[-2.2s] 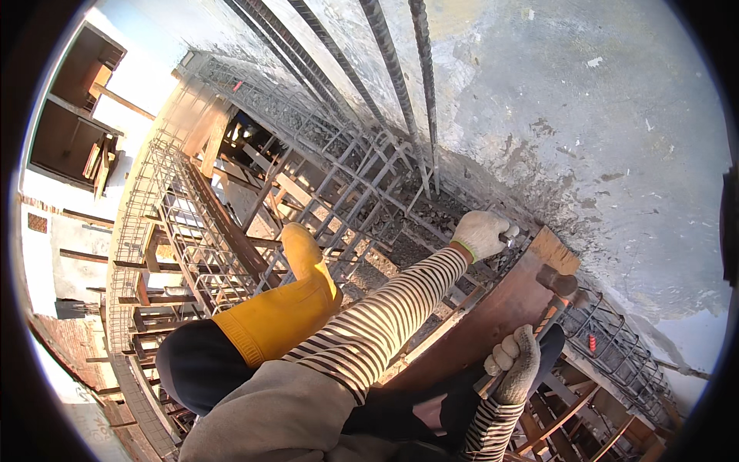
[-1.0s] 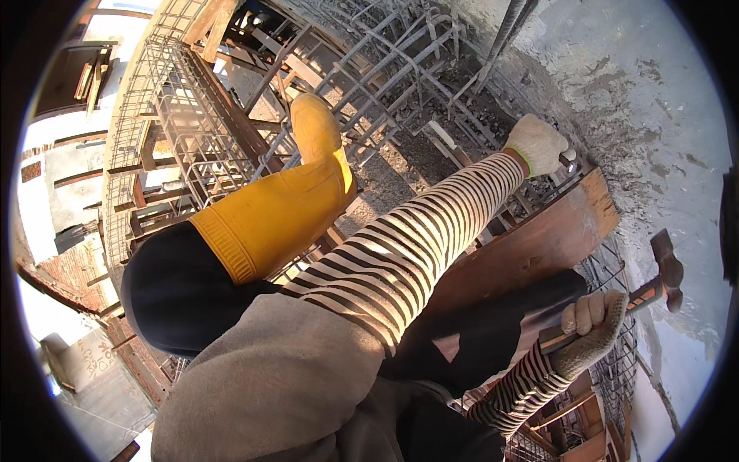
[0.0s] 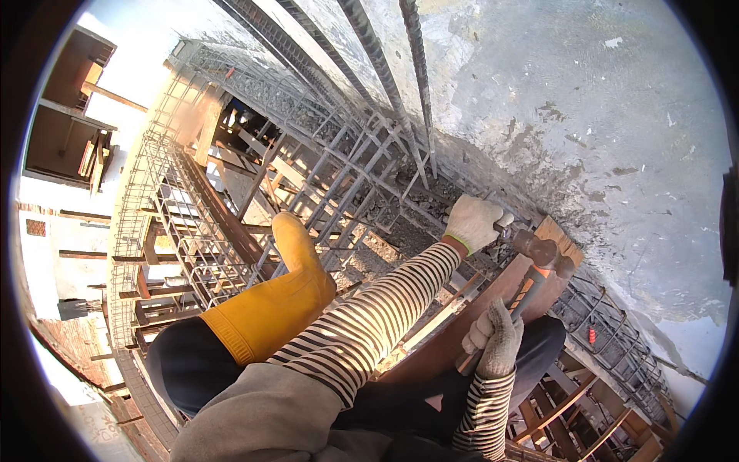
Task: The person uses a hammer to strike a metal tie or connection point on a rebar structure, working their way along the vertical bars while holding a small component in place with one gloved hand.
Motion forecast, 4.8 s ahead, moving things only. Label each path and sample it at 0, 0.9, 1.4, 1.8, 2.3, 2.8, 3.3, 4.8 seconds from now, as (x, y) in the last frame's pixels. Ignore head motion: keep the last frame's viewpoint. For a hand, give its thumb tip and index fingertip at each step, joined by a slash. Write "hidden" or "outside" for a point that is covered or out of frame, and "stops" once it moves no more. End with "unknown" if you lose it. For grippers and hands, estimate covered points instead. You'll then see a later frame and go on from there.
hammer with orange and black handle: (523, 292) (550, 345) (632, 428) (631, 367) (509, 315) (553, 291) hidden (523, 311)
steel chisel with shiny flared head: (499, 229) (506, 252) (518, 242) (498, 255) (464, 228) (497, 396) (491, 407) (482, 307)
left hand: (504, 226)/(490, 227) (511, 246)/(497, 247) (523, 235)/(508, 233) (496, 251)/(490, 247) (487, 226)/(458, 233) (516, 375)/(505, 355) (502, 391)/(504, 364) (496, 298)/(475, 290)
right hand: (500, 299)/(495, 310) (532, 338)/(523, 352) (631, 375)/(613, 382) (613, 365)/(596, 376) (483, 329)/(481, 336) (525, 311)/(521, 326) (525, 310)/(522, 325) (513, 306)/(509, 320)

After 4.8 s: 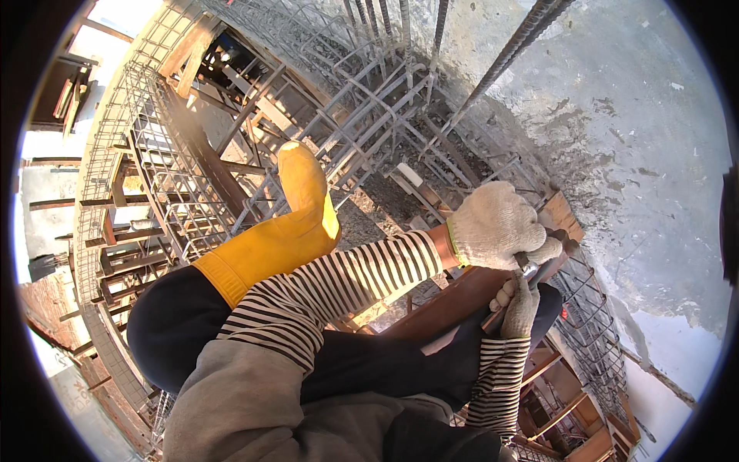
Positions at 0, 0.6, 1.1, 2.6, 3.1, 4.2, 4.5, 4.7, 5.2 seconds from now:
hammer with orange and black handle: (530, 273) (526, 274) (523, 275) (544, 273) (637, 414) (640, 395) (538, 289) (640, 371) (533, 291)
steel chisel with shiny flared head: (522, 260) (600, 313) (572, 253) (541, 239) (537, 227) (527, 206) (522, 193) (524, 202) (487, 215)
left hand: (534, 253)/(518, 242) (586, 303)/(594, 290) (561, 251)/(563, 241) (554, 240)/(532, 228) (550, 222)/(522, 214) (536, 199)/(520, 196) (538, 185)/(515, 184) (537, 196)/(517, 191) (499, 217)/(486, 207)
right hand: (521, 266)/(516, 280) (511, 261)/(507, 271) (510, 263)/(507, 273) (529, 270)/(527, 281) (637, 379)/(619, 389) (630, 358)/(614, 368) (525, 291)/(521, 306) (627, 357)/(610, 365) (515, 292)/(513, 300)

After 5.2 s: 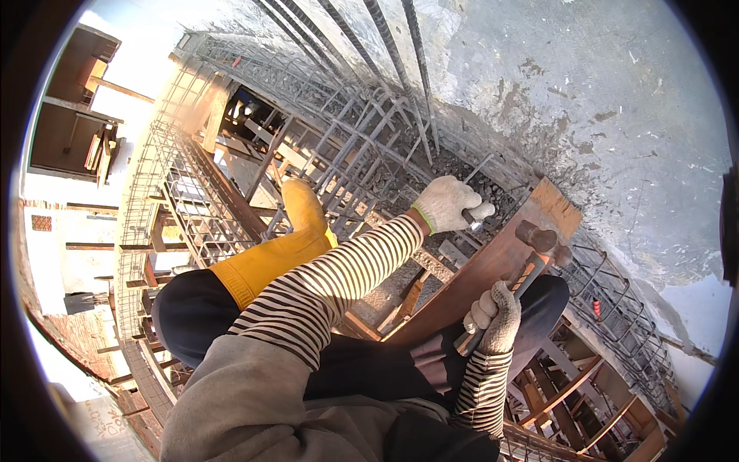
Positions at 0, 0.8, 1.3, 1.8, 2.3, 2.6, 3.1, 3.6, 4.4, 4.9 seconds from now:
hammer with orange and black handle: (521, 281) (648, 393) (648, 336) (610, 299) (540, 267) (655, 389) (682, 365) (659, 322) (661, 394) (684, 357)
steel chisel with shiny flared head: (468, 216) (479, 196) (485, 198) (488, 188) (488, 192) (498, 190) (498, 193) (497, 188) (504, 190) (496, 184)
left hand: (480, 216)/(464, 209) (480, 194)/(473, 186) (491, 190)/(479, 188) (493, 185)/(485, 180) (491, 189)/(481, 184) (508, 184)/(488, 184) (497, 189)/(489, 185) (506, 183)/(487, 185) (511, 183)/(490, 186) (505, 179)/(485, 181)
right hand: (500, 285)/(501, 294) (641, 358)/(610, 367) (624, 320)/(606, 333) (593, 302)/(582, 315) (523, 276)/(519, 290) (646, 320)/(628, 328) (675, 326)/(653, 346) (644, 315)/(630, 327) (633, 320)/(619, 322) (672, 332)/(658, 342)

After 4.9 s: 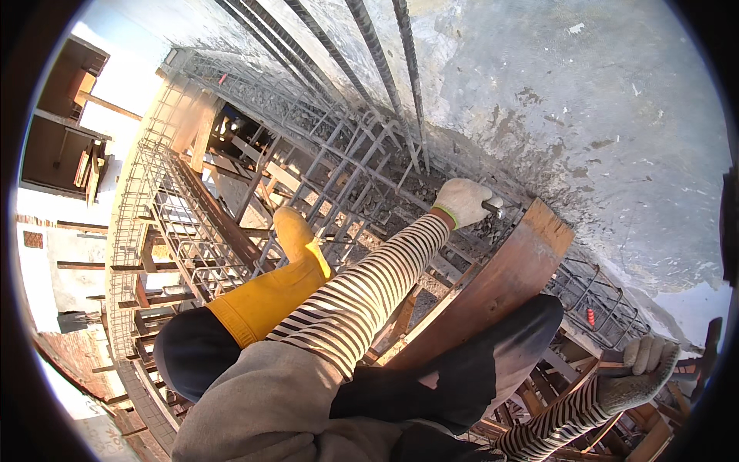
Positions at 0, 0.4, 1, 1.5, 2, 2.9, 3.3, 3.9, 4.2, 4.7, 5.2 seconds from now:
hammer with orange and black handle: (674, 368) (515, 280) (507, 276) (521, 278) (662, 370) (496, 265) (661, 376) (509, 274) (510, 274) (526, 282) (617, 332)
steel chisel with shiny flared head: (488, 207) (481, 201) (479, 201) (493, 199) (484, 199) (473, 196) (486, 198) (462, 230) (489, 194) (494, 200) (491, 204)
left hand: (497, 202)/(477, 204) (490, 199)/(469, 201) (485, 200)/(470, 201) (494, 199)/(478, 200) (491, 194)/(473, 198) (484, 200)/(469, 200) (488, 196)/(475, 196) (481, 224)/(461, 225) (495, 190)/(479, 200) (494, 203)/(481, 201) (498, 209)/(488, 203)
right hand: (662, 346)/(649, 356) (498, 291)/(497, 299) (492, 289)/(495, 301) (540, 285)/(531, 300) (652, 318)/(636, 332) (473, 275)/(475, 281) (626, 308)/(614, 313) (486, 270)/(486, 285) (489, 273)/(488, 290) (523, 283)/(520, 287) (583, 290)/(573, 313)

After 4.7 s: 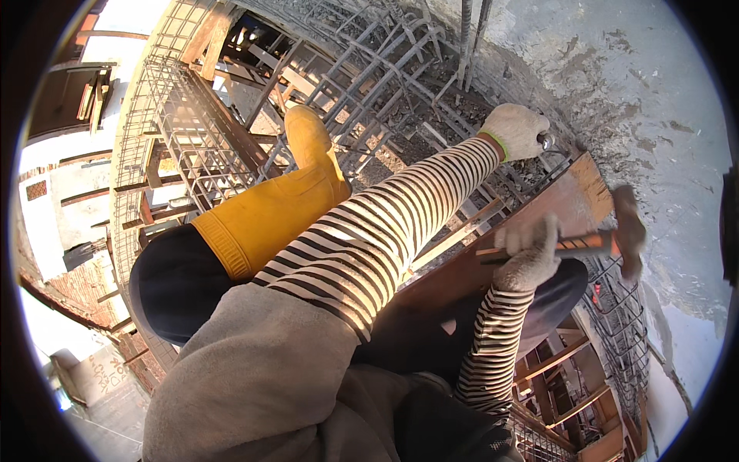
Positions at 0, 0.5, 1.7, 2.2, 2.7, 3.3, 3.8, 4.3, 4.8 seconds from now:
hammer with orange and black handle: (572, 244) (646, 337) (544, 232) (546, 222) (541, 223) (546, 225) (538, 222) (529, 217) (539, 202)
steel chisel with shiny flared head: (542, 139) (538, 142) (535, 156) (491, 25) outside hidden outside outside outside
left hand: (542, 142)/(526, 136) (545, 150)/(534, 140) (531, 142)/(519, 145) (501, 4)/(495, 50) unknown
right hand: (569, 244)/(563, 247) (627, 274)/(611, 297) (529, 224)/(523, 248) (541, 222)/(529, 248) (531, 221)/(521, 242) (536, 221)/(525, 240) (524, 219)/(517, 237) (517, 221)/(512, 241) (507, 206)/(507, 216)

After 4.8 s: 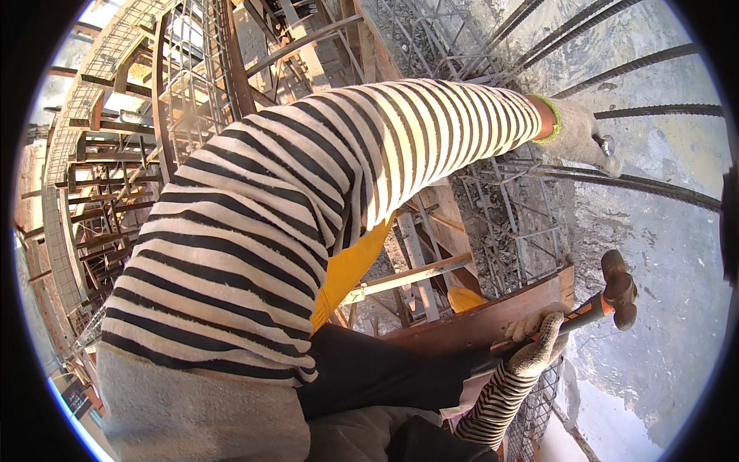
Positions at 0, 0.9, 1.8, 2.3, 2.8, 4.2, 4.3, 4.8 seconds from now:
hammer with orange and black handle: (577, 318) hidden hidden (615, 231) (587, 309) (507, 308) (505, 305) (499, 301)
steel chisel with shiny flared head: (600, 142) (595, 118) (569, 114) (554, 113) hidden (621, 246) (619, 231) (587, 163)
left hand: (614, 171)/(587, 139) (596, 149)/(568, 137) (570, 156)/(554, 131) (568, 139)/(550, 129) (569, 85)/(584, 84) (723, 215)/(695, 206) (706, 187)/(677, 197) (606, 182)/(586, 185)

